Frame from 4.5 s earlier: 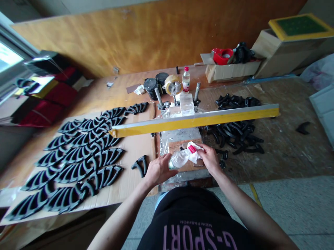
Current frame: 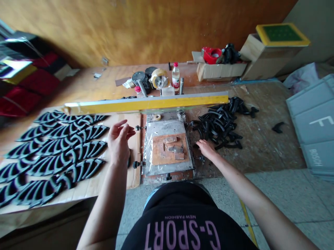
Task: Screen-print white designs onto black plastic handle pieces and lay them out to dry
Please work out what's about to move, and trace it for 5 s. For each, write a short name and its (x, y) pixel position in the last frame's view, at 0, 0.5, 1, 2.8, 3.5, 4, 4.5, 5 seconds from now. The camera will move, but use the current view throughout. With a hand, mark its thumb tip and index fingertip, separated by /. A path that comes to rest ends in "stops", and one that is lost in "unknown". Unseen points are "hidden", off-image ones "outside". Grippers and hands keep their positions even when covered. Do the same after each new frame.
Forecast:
screen-printing frame with yellow tape: (154, 104) (166, 102) (167, 144) (161, 109) (155, 105) (155, 105) (160, 144) (165, 146)
small ink squeegee: (168, 92) (168, 92) (168, 92) (168, 92) (168, 92) (168, 92) (168, 92) (160, 145)
black plastic handle piece: (198, 145) (169, 146) hidden (172, 145) (142, 155) (104, 168) stops
black plastic handle piece: hidden hidden hidden hidden (204, 124) (169, 146) hidden hidden
left hand: (128, 126)/(126, 122) (107, 105)/(116, 116) (129, 139)/(137, 139) (111, 116)/(127, 116) unknown
right hand: (201, 147)/(197, 144) (175, 145)/(169, 144) (194, 126)/(190, 124) (182, 132)/(186, 133) (202, 127)/(205, 123) (178, 145)/(172, 143) (192, 129)/(190, 126) (171, 143)/(168, 145)

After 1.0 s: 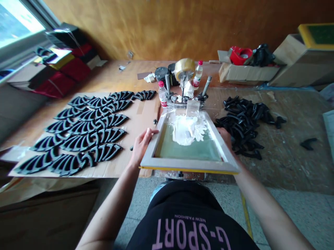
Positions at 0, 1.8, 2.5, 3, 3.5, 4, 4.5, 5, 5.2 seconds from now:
screen-printing frame with yellow tape: (188, 141) (195, 105) (195, 100) (195, 100) (187, 140) (183, 143) (183, 143) (191, 116) (196, 102)
small ink squeegee: (193, 109) (193, 109) (193, 109) (193, 109) (193, 109) (184, 141) (184, 147) (187, 96) (187, 96)
black plastic handle piece: hidden (187, 143) (161, 148) (129, 154) stops
black plastic handle piece: hidden hidden (225, 126) (188, 143) hidden hidden hidden (185, 143) (185, 142)
left hand: (153, 131)/(159, 132) (144, 106)/(156, 108) unknown
right hand: (213, 127)/(209, 125) (200, 132)/(203, 133) (220, 129)/(224, 126) (194, 144)/(188, 141) (211, 130)/(209, 127) (188, 141)/(185, 142) (186, 146)/(183, 145) (208, 119)/(209, 121) (191, 140)/(194, 142)

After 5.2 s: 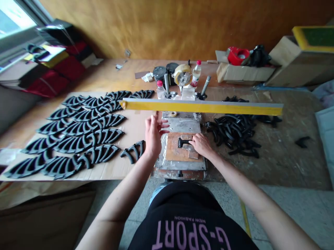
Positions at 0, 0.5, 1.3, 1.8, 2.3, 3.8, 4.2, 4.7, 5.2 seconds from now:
screen-printing frame with yellow tape: (196, 107) (196, 107) (196, 107) (196, 107) (187, 142) (204, 111) (200, 96) stops
black plastic handle piece: (185, 142) (178, 151) (121, 159) (122, 159) (123, 160) (123, 160) (123, 160) (123, 160) (121, 158)
black plastic handle piece: hidden hidden (207, 128) (182, 144) hidden (182, 144) (168, 142) (105, 173) (101, 169)
left hand: (156, 119)/(164, 120) (177, 151)/(180, 155) (128, 158)/(129, 162) (139, 126)/(143, 127) (152, 138)/(158, 136) (141, 109)/(154, 109) (171, 145)/(177, 149) (120, 165)/(131, 171) (122, 161)/(132, 170)
right hand: (190, 140)/(193, 142) (179, 151)/(178, 153) (208, 132)/(209, 128) (184, 146)/(180, 141) (209, 127)/(206, 124) (212, 115)/(213, 115) (181, 145)/(184, 146) (141, 155)/(139, 151) (126, 165)/(130, 158)

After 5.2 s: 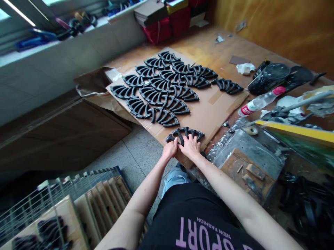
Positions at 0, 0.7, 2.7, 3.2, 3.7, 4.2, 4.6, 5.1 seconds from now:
screen-printing frame with yellow tape: (303, 139) (303, 139) (303, 139) (303, 139) (303, 139) (242, 168) (229, 164) (231, 165)
small ink squeegee: outside outside outside outside outside outside (293, 178) (313, 224)
black plastic handle piece: (199, 136) (202, 130) hidden hidden hidden hidden hidden hidden
black plastic handle piece: (172, 139) (177, 133) hidden hidden hidden hidden hidden hidden
black plastic handle piece: hidden hidden hidden outside (250, 174) hidden hidden hidden
left hand: (177, 138)/(177, 148) (184, 140)/(184, 147) (195, 137)/(194, 135) (201, 139)/(195, 137) (241, 131)/(236, 129) (260, 151)/(253, 148) (231, 158)/(226, 147) (233, 158)/(227, 147)
right hand: (179, 144)/(183, 139) (185, 140)/(188, 137) outside (333, 233)/outside (254, 179)/(247, 171) unknown

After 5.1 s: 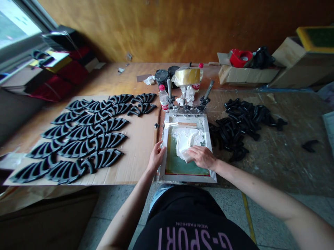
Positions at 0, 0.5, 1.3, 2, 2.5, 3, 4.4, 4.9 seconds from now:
screen-printing frame with yellow tape: (187, 148) (195, 134) (189, 108) (202, 107) (188, 148) (187, 148) (206, 110) (206, 110)
small ink squeegee: (188, 156) (194, 102) (194, 102) (194, 102) (189, 128) (187, 149) (191, 93) (191, 93)
black plastic handle piece: hidden hidden (226, 133) (187, 150) hidden hidden (148, 150) (139, 155)
black plastic handle piece: hidden hidden hidden hidden hidden hidden (214, 138) (192, 144)
left hand: (166, 147)/(163, 142) (148, 123)/(160, 125) unknown
right hand: (192, 152)/(188, 153) (214, 114)/(213, 113) (221, 139)/(220, 139) (192, 150)/(185, 148) (194, 130)/(195, 120) (193, 152)/(188, 152) (212, 144)/(212, 142) (199, 146)/(194, 142)

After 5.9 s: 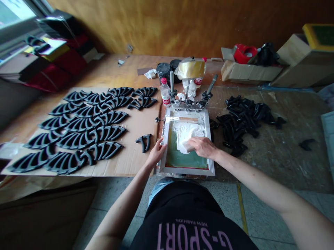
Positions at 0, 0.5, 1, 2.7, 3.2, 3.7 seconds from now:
screen-printing frame with yellow tape: (187, 142) (187, 142) (210, 105) (195, 141) (195, 129) (190, 143)
small ink squeegee: (189, 146) (192, 142) (189, 109) stops
left hand: (167, 145)/(164, 139) (167, 144)/(164, 138) (144, 102)/(161, 104) (153, 127)/(163, 129) (150, 117)/(160, 119) (158, 134)/(163, 135)
right hand: (194, 144)/(189, 146) (189, 143)/(185, 140) (209, 124)/(211, 126) (210, 135)/(206, 133) (182, 150)/(183, 142) unknown

